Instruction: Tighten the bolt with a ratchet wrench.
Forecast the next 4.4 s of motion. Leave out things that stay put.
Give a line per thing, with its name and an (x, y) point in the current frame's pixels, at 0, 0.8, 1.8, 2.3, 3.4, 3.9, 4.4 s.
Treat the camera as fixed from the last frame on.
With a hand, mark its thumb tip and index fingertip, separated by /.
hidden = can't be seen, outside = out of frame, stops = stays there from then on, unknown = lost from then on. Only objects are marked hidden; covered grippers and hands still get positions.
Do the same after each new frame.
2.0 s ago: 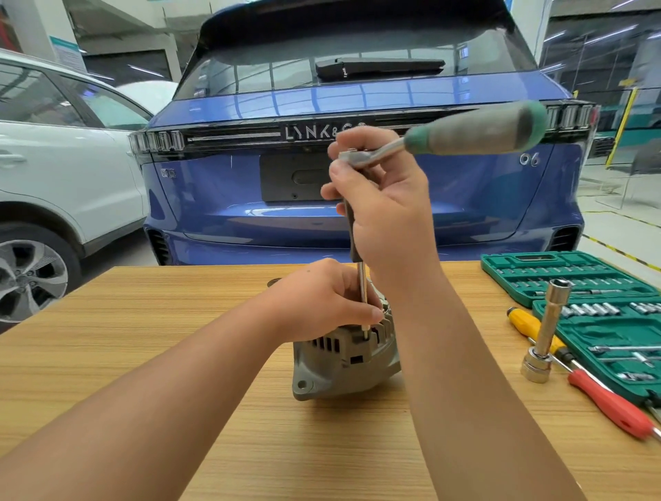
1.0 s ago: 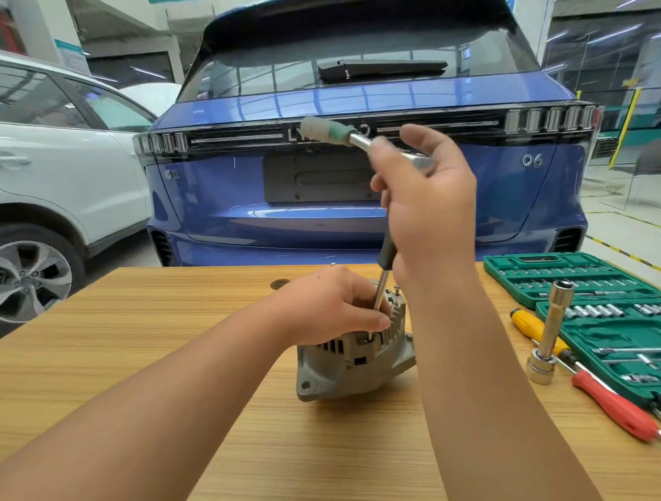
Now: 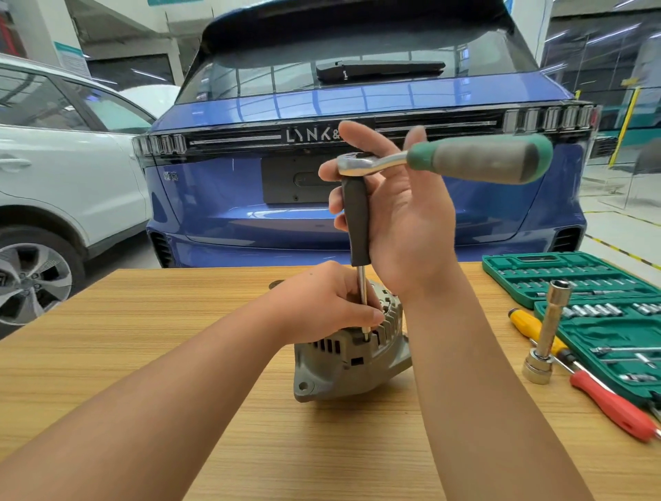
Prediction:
ratchet wrench with green-grey handle and black extension driver: (357, 164) (365, 166) (408, 165) (368, 168) (368, 164) (353, 167) (381, 166)
right hand: (402, 139)/(334, 140) (366, 150)/(358, 161) (365, 154)/(394, 147) (362, 153)/(394, 152) (374, 145)/(347, 161) (346, 179)/(330, 150) (342, 159)/(366, 148)

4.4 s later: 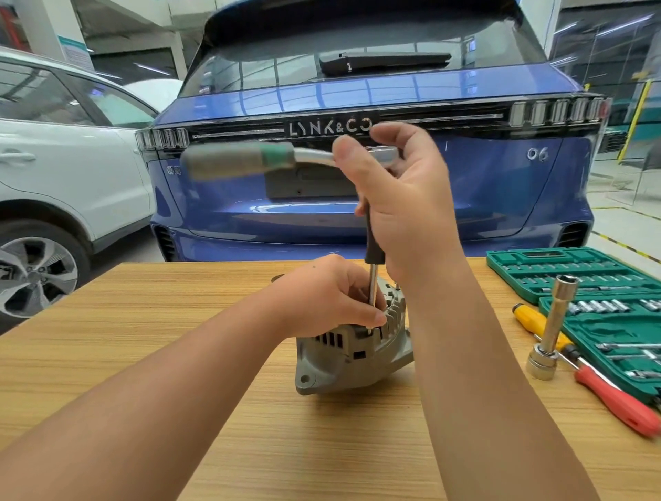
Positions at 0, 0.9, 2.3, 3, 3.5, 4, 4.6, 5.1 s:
ratchet wrench with green-grey handle and black extension driver: (384, 156) (361, 164) (365, 161) (376, 161) (351, 162) (395, 158) (386, 157) (373, 161)
right hand: (344, 149)/(369, 138) (369, 162)/(333, 135) (385, 147)/(339, 134) (378, 142)/(365, 151) (359, 175)/(330, 145) (357, 153)/(382, 139) (351, 162)/(358, 154) (402, 144)/(340, 137)

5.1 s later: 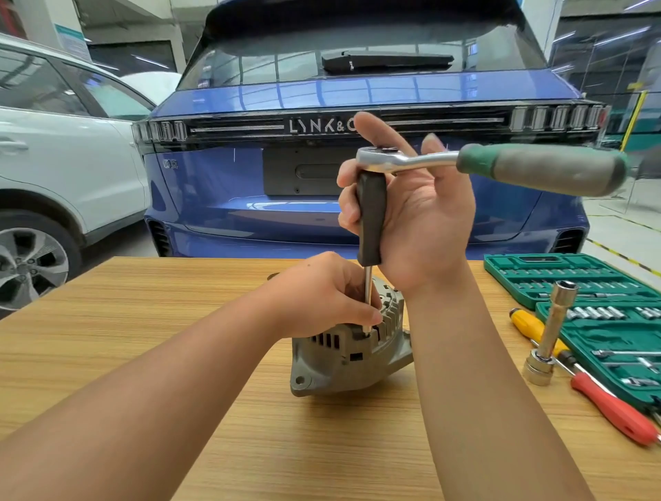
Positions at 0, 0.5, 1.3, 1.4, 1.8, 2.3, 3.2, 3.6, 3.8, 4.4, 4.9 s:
ratchet wrench with green-grey handle and black extension driver: (378, 159) (401, 160) (371, 159) (377, 160) (403, 159) (397, 161) (395, 162) (374, 162) (373, 158) (369, 162) (385, 159)
right hand: (408, 142)/(345, 133) (362, 146)/(394, 138) (391, 164)/(343, 141) (404, 146)/(347, 137) (364, 146)/(394, 144) (368, 152)/(379, 145) (360, 159)/(383, 139) (377, 140)/(383, 149) (345, 161)/(348, 150) (389, 140)/(349, 145) (393, 142)/(360, 154)

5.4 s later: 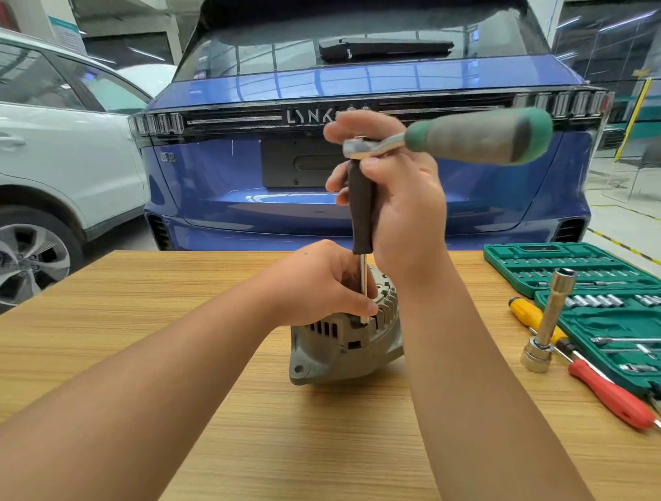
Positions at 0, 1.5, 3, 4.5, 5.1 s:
ratchet wrench with green-grey handle and black extension driver: (360, 148) (378, 148) (358, 165) (362, 152) (374, 150)
right hand: (364, 164)/(338, 133) (363, 156)/(348, 130) (341, 169)/(325, 135) (372, 153)/(336, 129) (371, 119)/(370, 138)

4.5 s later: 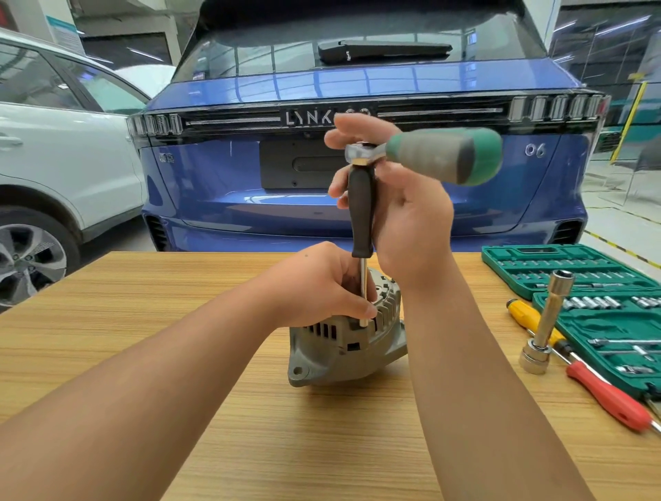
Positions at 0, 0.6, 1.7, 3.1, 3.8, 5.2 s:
ratchet wrench with green-grey handle and black extension driver: (362, 154) (373, 152) (370, 157) (361, 155) (360, 157) (377, 156)
right hand: (372, 155)/(336, 131) (371, 121)/(370, 140) (432, 135)/(351, 122) (390, 148)/(339, 129) (319, 148)/(359, 134) (379, 115)/(360, 142)

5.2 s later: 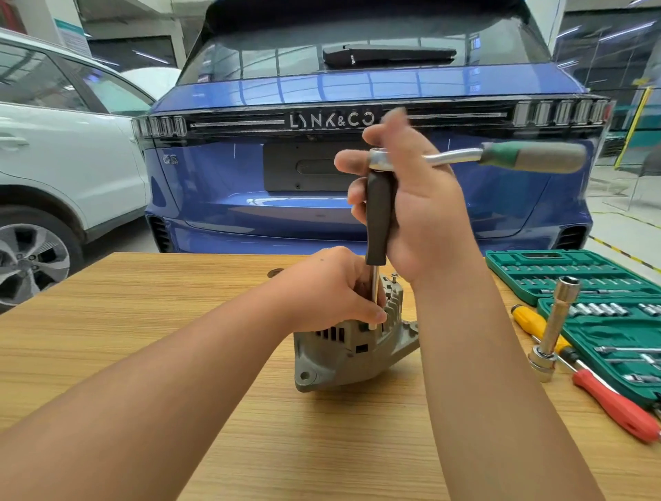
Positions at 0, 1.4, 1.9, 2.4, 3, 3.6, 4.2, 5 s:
ratchet wrench with green-grey handle and black extension driver: (383, 160) (383, 168) (370, 163) (366, 161) (386, 157) (397, 170) (355, 162) (369, 157)
right hand: (386, 119)/(366, 146) (365, 141)/(352, 158) (373, 151)/(374, 147) (362, 145)/(360, 143) (385, 137)/(375, 162) (382, 148)/(345, 174) (385, 164)/(338, 132) (344, 175)/(341, 161)

